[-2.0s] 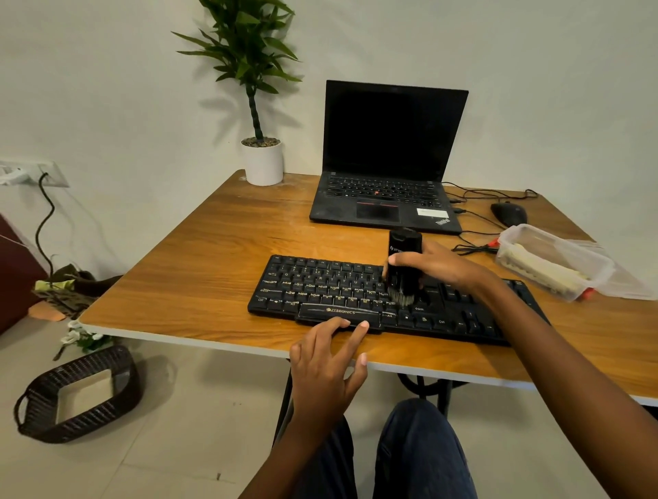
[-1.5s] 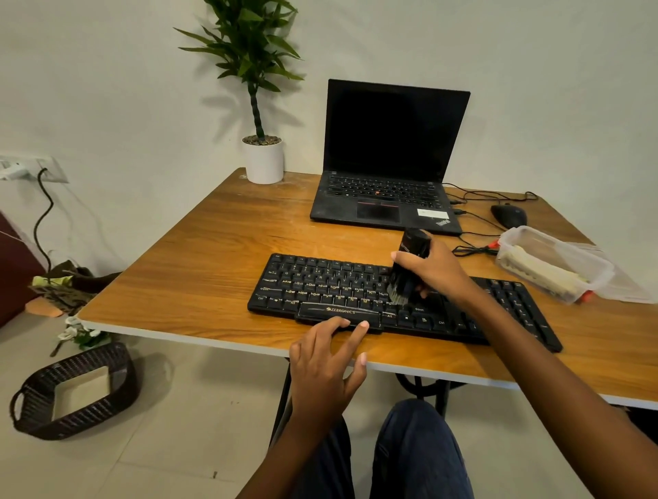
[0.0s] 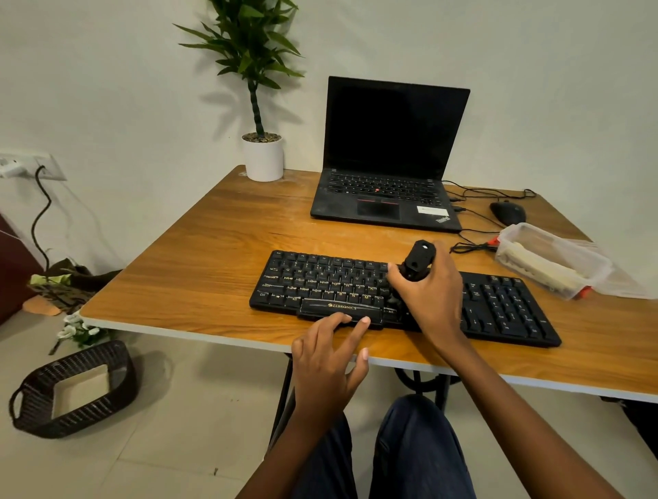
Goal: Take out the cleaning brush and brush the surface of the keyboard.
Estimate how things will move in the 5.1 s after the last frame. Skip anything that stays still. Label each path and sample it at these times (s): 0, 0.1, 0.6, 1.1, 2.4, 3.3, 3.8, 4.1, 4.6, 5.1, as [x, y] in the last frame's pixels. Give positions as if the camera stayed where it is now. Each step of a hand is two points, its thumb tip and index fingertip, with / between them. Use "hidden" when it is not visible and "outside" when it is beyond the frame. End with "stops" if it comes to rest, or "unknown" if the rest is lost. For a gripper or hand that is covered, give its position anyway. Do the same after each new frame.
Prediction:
black cleaning brush: [413, 270] [411, 271] [420, 269] [420, 287] [429, 263] [411, 272] [399, 265] [409, 254] [405, 255] [405, 258]
right hand: [390, 262]/[415, 261] [386, 262]/[413, 262] [393, 260]/[416, 259] [398, 275]/[419, 271] [408, 252]/[426, 246] [391, 259]/[401, 255] [377, 258]/[387, 252] [390, 246]/[397, 237] [382, 251]/[397, 236] [381, 250]/[395, 242]

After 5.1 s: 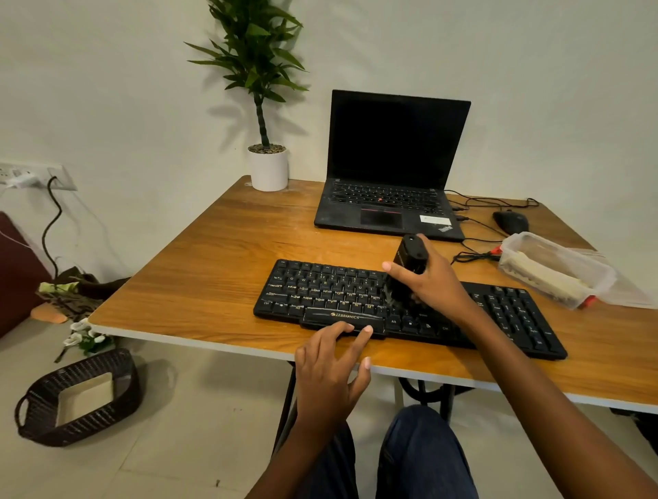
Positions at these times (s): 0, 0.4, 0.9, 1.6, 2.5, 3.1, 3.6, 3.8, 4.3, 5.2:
black cleaning brush: [407, 266] [410, 266] [402, 280] [398, 282] [385, 286] [383, 291] [321, 282] [325, 276] [364, 284] [433, 262]
left hand: [364, 354]/[365, 322] [363, 354]/[364, 323] [363, 354]/[364, 323] [363, 353]/[364, 323] [311, 323]/[271, 243] [304, 327]/[263, 245] [305, 324]/[262, 244] [305, 325]/[262, 244] [298, 323]/[257, 248] [338, 322]/[338, 302]
right hand: [383, 259]/[398, 251] [390, 254]/[401, 248] [385, 258]/[395, 264] [381, 261]/[389, 266] [374, 291]/[371, 276] [375, 298]/[363, 280] [309, 287]/[304, 269] [310, 280]/[307, 264] [349, 292]/[348, 281] [432, 249]/[431, 251]

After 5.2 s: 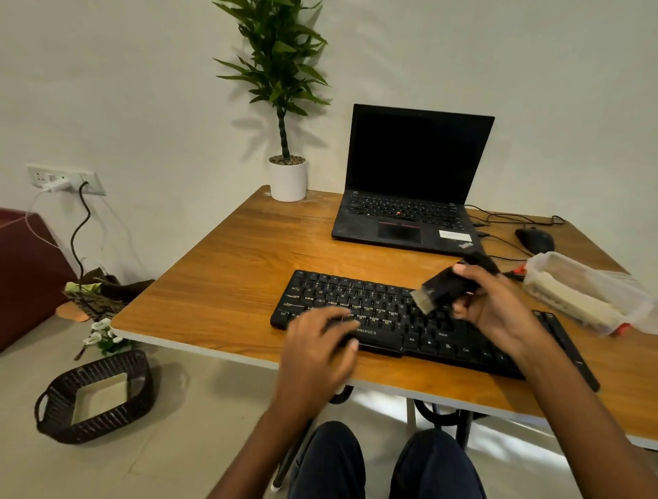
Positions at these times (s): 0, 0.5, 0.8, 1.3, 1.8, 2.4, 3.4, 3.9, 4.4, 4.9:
black cleaning brush: [454, 282] [404, 294] [411, 284] [409, 281] [415, 284] [406, 291] [400, 275] [388, 281] [386, 285] [393, 286]
left hand: [355, 339]/[355, 318] [377, 356]/[379, 339] stops
right hand: [453, 269]/[452, 270] [382, 297]/[398, 272] [382, 286]/[408, 263] [380, 280]/[409, 261] [388, 281]/[412, 262] [383, 292]/[399, 268] [376, 283]/[392, 251] [365, 284]/[379, 256] [363, 287]/[378, 262] [369, 289]/[384, 270]

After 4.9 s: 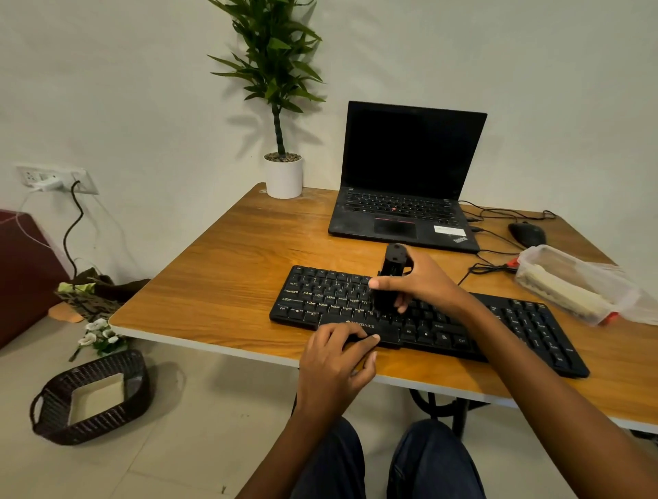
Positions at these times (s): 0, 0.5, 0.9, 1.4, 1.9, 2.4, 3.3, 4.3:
black cleaning brush: [391, 279] [382, 281] [385, 286] [386, 285] [384, 286] [389, 282] [378, 276] [371, 277]
left hand: [372, 347]/[376, 334] [371, 346]/[375, 333] [372, 347]/[375, 334] [371, 346]/[374, 334] [368, 346]/[375, 334] [368, 346]/[375, 334] [327, 329]/[283, 263] [327, 328]/[278, 259]
right hand: [367, 283]/[382, 263] [354, 279]/[375, 264] [360, 276]/[383, 262] [361, 280]/[381, 267] [359, 280]/[377, 269] [364, 273]/[381, 264] [354, 269]/[371, 259] [344, 273]/[366, 259]

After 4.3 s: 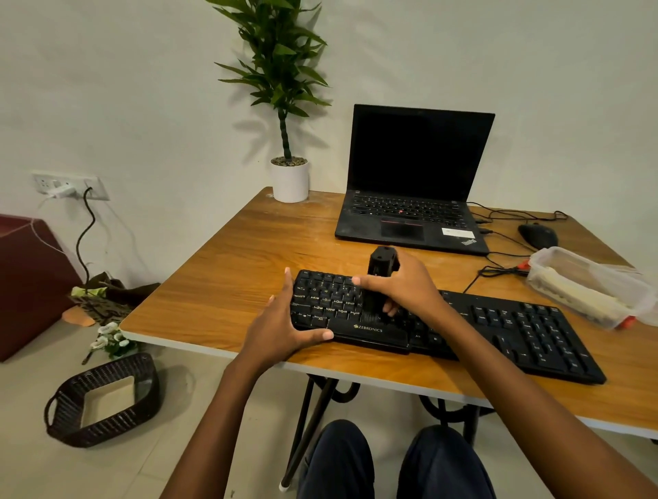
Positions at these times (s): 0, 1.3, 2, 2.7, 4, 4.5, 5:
black cleaning brush: [378, 282] [381, 281] [380, 276] [376, 274] [372, 285] [366, 276] [372, 279]

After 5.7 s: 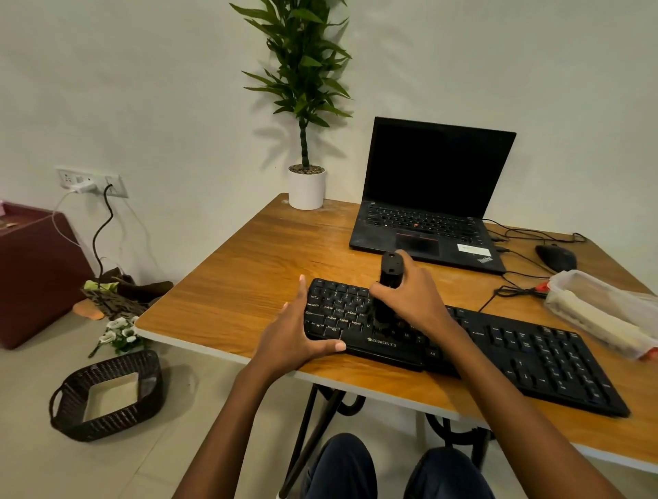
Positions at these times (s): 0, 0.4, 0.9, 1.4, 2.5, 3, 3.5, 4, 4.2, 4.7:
black cleaning brush: [388, 287] [381, 279] [378, 287] [378, 288] [366, 292] [366, 292] [374, 281] [377, 272] [372, 289] [320, 277]
left hand: [349, 345]/[300, 271] [348, 345]/[301, 271] [349, 346]/[301, 271] [348, 346]/[300, 272] [350, 345]/[300, 270] [348, 346]/[301, 271] [350, 345]/[299, 270] [325, 339]/[290, 273] [324, 339]/[300, 287] [320, 339]/[300, 292]
right hand: [369, 285]/[380, 274] [358, 277]/[376, 264] [360, 281]/[369, 274] [360, 271]/[372, 269] [345, 283]/[355, 271] [345, 286]/[355, 274] [355, 280]/[363, 262] [368, 274]/[368, 251] [361, 292]/[358, 277] [307, 278]/[311, 267]

